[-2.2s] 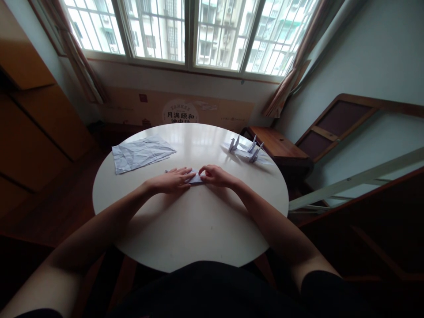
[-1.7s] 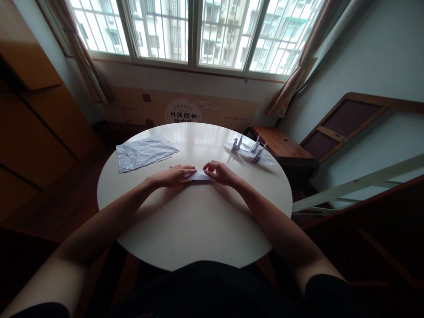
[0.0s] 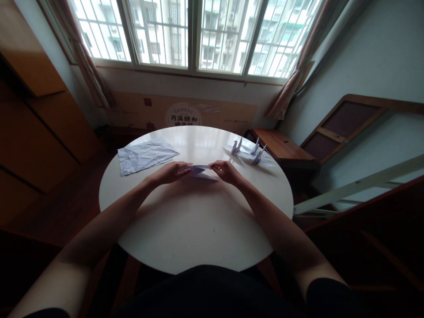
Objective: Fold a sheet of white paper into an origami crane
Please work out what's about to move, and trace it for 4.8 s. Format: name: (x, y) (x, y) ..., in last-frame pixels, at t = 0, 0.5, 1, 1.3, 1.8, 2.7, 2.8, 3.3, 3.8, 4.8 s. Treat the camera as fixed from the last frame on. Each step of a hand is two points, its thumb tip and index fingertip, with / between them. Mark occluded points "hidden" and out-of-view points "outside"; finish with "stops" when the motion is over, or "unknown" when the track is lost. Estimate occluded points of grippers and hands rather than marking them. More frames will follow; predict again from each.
left hand: (190, 171)/(193, 167) (190, 169)/(186, 171) (197, 182)/(202, 173) (198, 190)/(203, 187) (196, 181)/(196, 174) (193, 185)/(201, 173) stops
right hand: (211, 168)/(207, 170) (208, 163)/(209, 169) (211, 171)/(208, 170) (207, 171)/(201, 169) (202, 180)/(195, 174) (202, 184)/(196, 172) stops

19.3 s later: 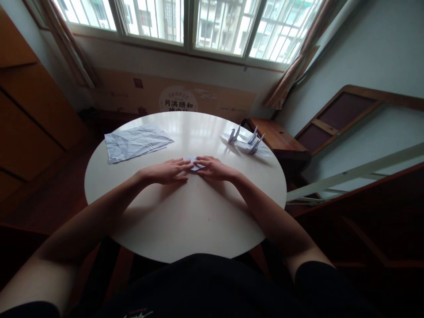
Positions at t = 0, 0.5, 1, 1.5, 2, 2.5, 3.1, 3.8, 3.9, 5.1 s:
left hand: (187, 179)/(194, 166) (187, 180)/(194, 165) (191, 177)/(197, 162) (191, 175)/(197, 163) (190, 178)/(199, 168) (191, 177)/(197, 165) (189, 178)/(192, 162) (193, 173)/(196, 168) (193, 171)/(194, 168) (187, 174)/(197, 167)
right hand: (197, 173)/(192, 163) (196, 173)/(191, 163) (197, 173)/(193, 163) (198, 169)/(195, 166) (201, 166)/(195, 162) (206, 162)/(196, 161) (201, 163)/(195, 159) (200, 164)/(194, 163) (200, 166)/(194, 164) (196, 174)/(191, 162)

